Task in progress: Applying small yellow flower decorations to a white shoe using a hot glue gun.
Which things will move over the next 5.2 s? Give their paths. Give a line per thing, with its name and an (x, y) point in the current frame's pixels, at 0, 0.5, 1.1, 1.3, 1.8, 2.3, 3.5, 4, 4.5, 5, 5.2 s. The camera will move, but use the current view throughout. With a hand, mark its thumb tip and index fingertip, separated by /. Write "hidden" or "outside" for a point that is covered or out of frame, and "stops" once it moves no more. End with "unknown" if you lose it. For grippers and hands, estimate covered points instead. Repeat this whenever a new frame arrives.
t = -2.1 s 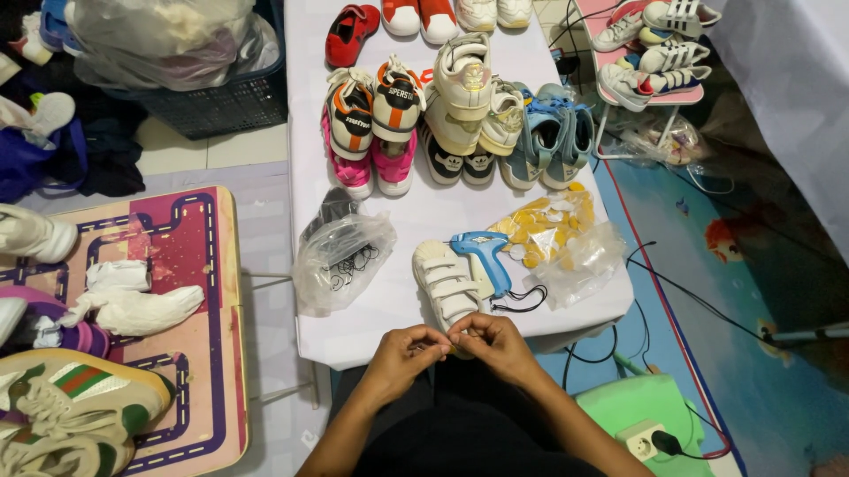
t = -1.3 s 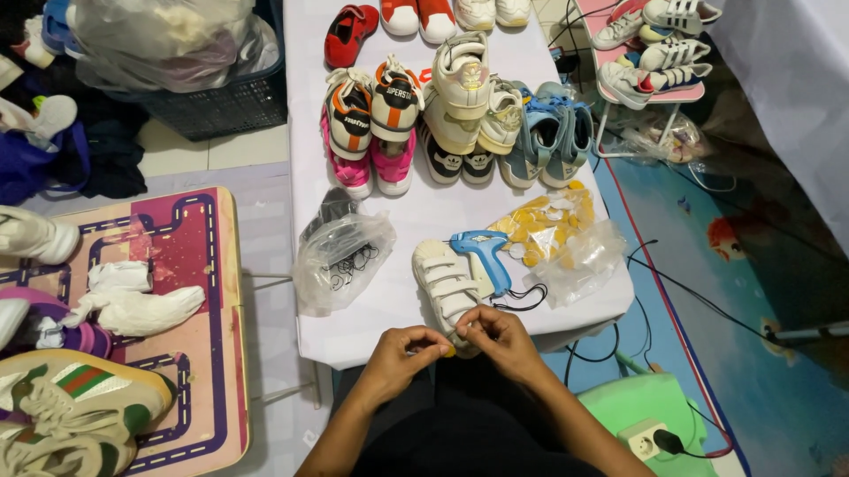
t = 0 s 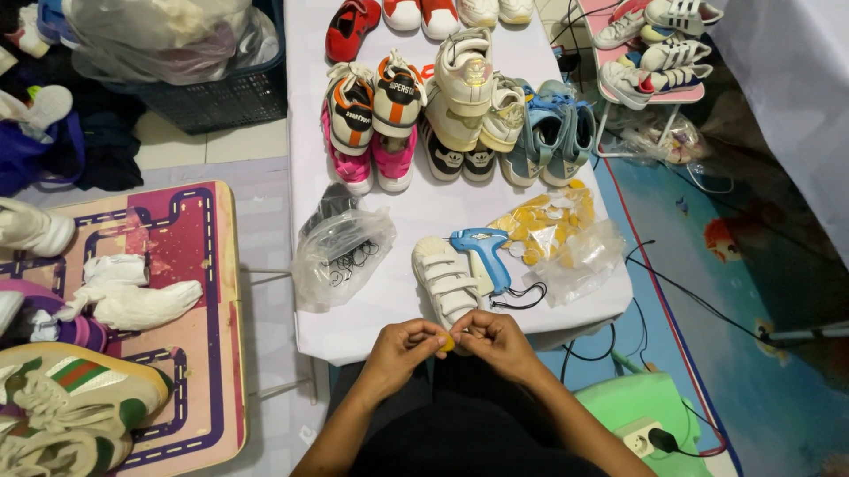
small yellow round tag: (447, 343) (439, 336) (438, 324) (437, 325) (435, 325) (436, 323) (433, 324) (434, 329) (433, 337) stops
thin black string loop: hidden (460, 337) (453, 325) (451, 326) (441, 323) (441, 323) (440, 328) (441, 326) hidden hidden hidden
left hand: (443, 343)/(449, 339) (432, 331)/(446, 326) (426, 334)/(439, 312) (426, 335)/(438, 314) (427, 333)/(438, 312) (428, 334)/(436, 313) (422, 331)/(433, 312) (421, 329)/(432, 307) (427, 329)/(438, 327) stops
right hand: (456, 338)/(452, 335) (456, 343)/(455, 338) (459, 327)/(460, 321) (454, 327)/(456, 321) (446, 326)/(447, 320) (446, 326)/(446, 320) (447, 329)/(445, 323) (448, 326)/(447, 322) (443, 335)/(442, 328) (441, 333)/(437, 315) (443, 335)/(438, 320)

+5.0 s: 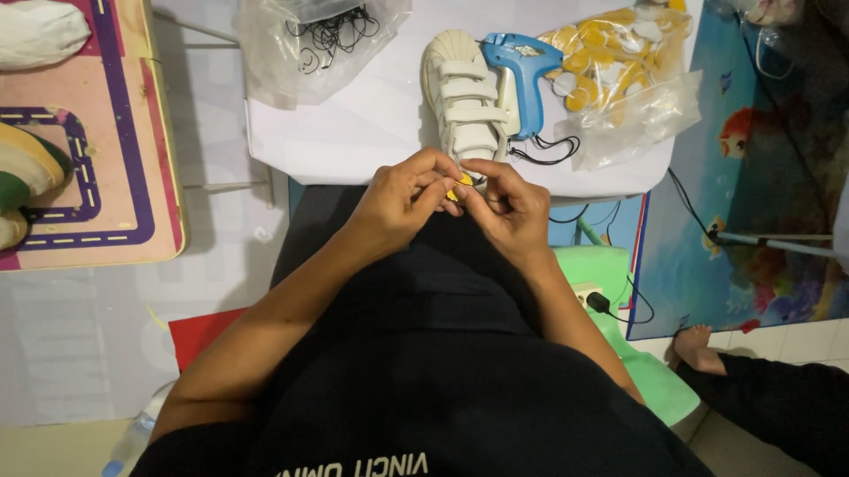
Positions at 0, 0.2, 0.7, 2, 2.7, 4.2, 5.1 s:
left hand: (449, 182)/(463, 179) (450, 181)/(468, 179) (454, 183)/(473, 176) (462, 205)/(475, 164) (461, 196)/(476, 159) (447, 208)/(469, 173) (450, 183)/(462, 155)
right hand: (462, 185)/(466, 162) (461, 187)/(462, 166) (466, 186)/(467, 173) (476, 176)/(477, 172) (476, 173)/(480, 172) (470, 197)/(472, 192) (466, 184)/(471, 179)

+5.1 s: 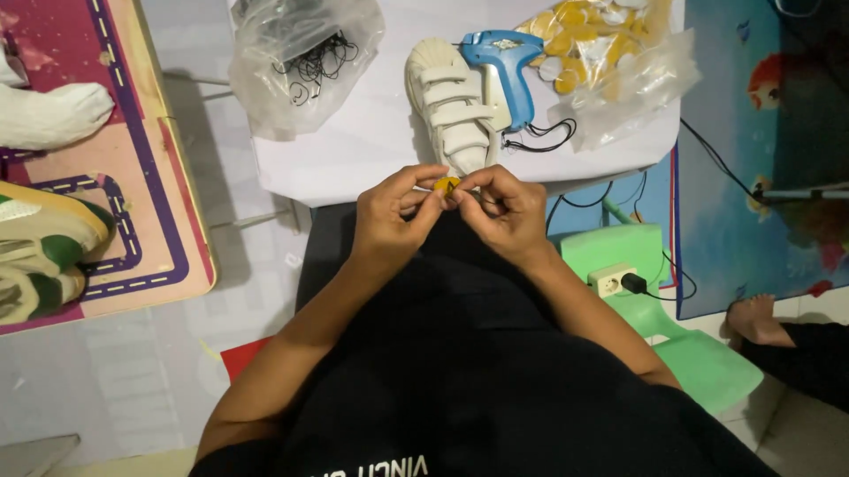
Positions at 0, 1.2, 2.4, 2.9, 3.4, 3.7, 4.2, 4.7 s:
small yellow round tag: (444, 186) (456, 188) hidden (445, 194) (458, 204) (458, 206) (442, 199) (442, 194)
thin black string loop: (452, 186) hidden hidden hidden (456, 196) (465, 185) (480, 162) (480, 163)
left hand: (439, 195)/(445, 167) (444, 195)/(452, 183) (446, 201)/(456, 194) (431, 189)/(438, 183) (448, 200)/(452, 188) (445, 202)/(449, 192) (432, 192)/(433, 181) (430, 187)/(433, 179)
right hand: (456, 193)/(459, 188) (455, 196)/(458, 180) (455, 200)/(453, 192) (484, 182)/(457, 172) (461, 187)/(457, 192) (487, 162)/(479, 169) (554, 125)/(544, 131) (565, 123)/(556, 126)

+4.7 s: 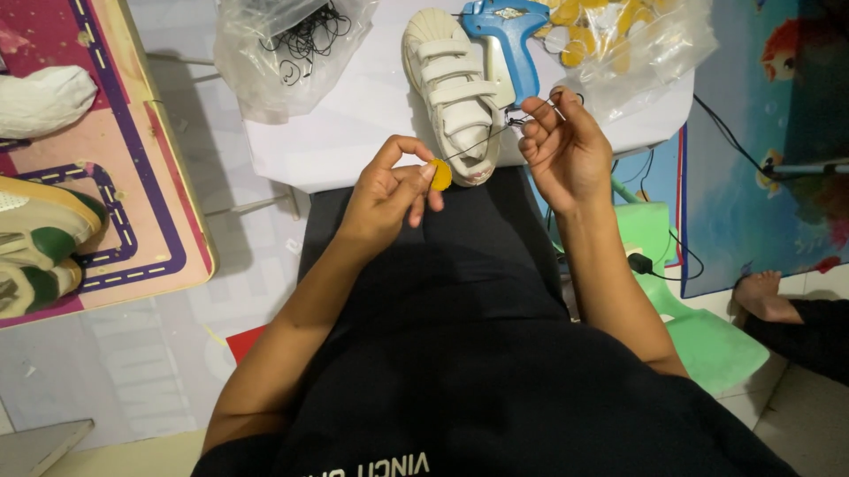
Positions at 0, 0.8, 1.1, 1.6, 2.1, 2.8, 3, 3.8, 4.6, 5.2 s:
small yellow round tag: (439, 175) (443, 173) hidden hidden hidden hidden hidden hidden (433, 37) (433, 37)
thin black string loop: (480, 140) (474, 139) (467, 136) (454, 149) (455, 165) (455, 188) (467, 188) (456, 75) (453, 47) (466, 40)
left hand: (426, 168)/(429, 159) (426, 181)/(441, 165) (420, 169)/(435, 164) (418, 170)/(434, 161) (436, 208)/(450, 182) (433, 192)/(442, 187) (445, 195)/(453, 191) (434, 46)/(434, 44) (469, 96)/(466, 72) (475, 95)/(466, 75)
right hand: (571, 96)/(562, 100) (543, 122)/(530, 88) (528, 121)/(525, 94) (508, 128)/(492, 128) (455, 195)/(445, 178) (494, 191)/(480, 171) (511, 186)/(495, 170) (476, 94)/(481, 92) (478, 76)/(478, 77) (481, 91)/(481, 69)

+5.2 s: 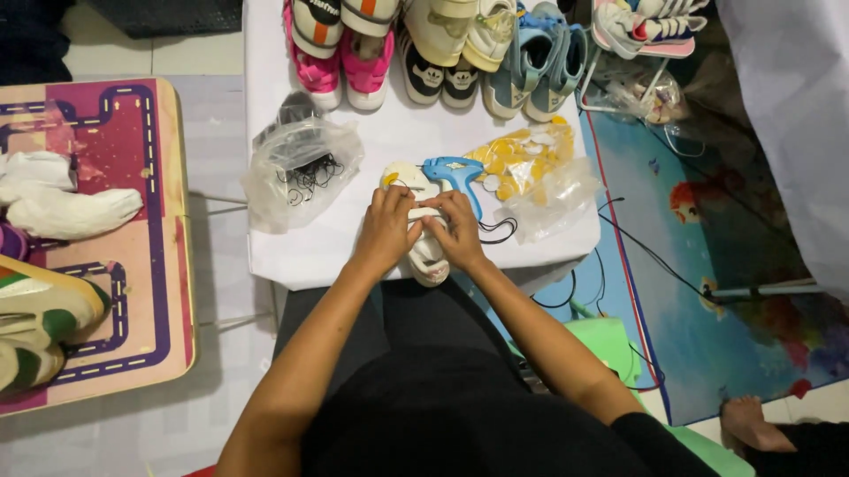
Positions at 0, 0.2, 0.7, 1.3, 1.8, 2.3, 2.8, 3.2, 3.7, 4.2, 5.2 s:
thin black string loop: (410, 189) (410, 189) (409, 191) (407, 191) (407, 192) (405, 193) (408, 195) (416, 206) stops

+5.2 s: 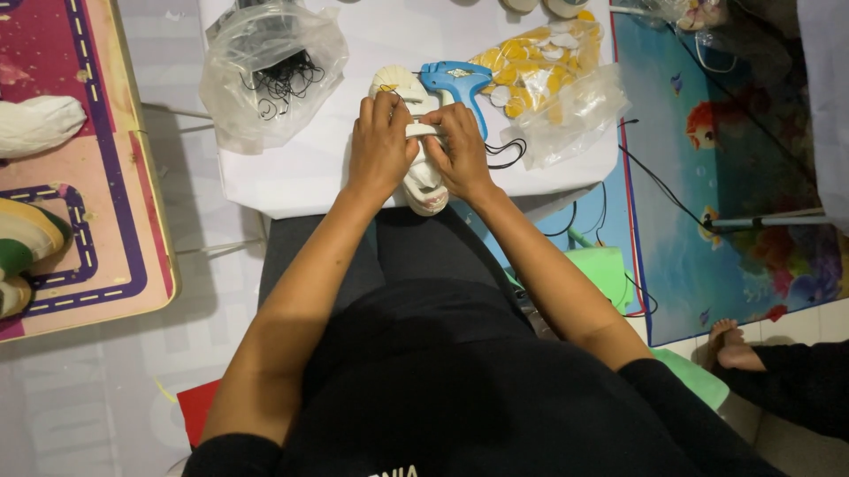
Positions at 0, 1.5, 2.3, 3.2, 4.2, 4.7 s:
left hand: (409, 134)/(404, 113) (407, 136)/(405, 125) (408, 142)/(402, 113) (406, 142)/(400, 118) (406, 146)/(399, 126) (400, 148)/(401, 136)

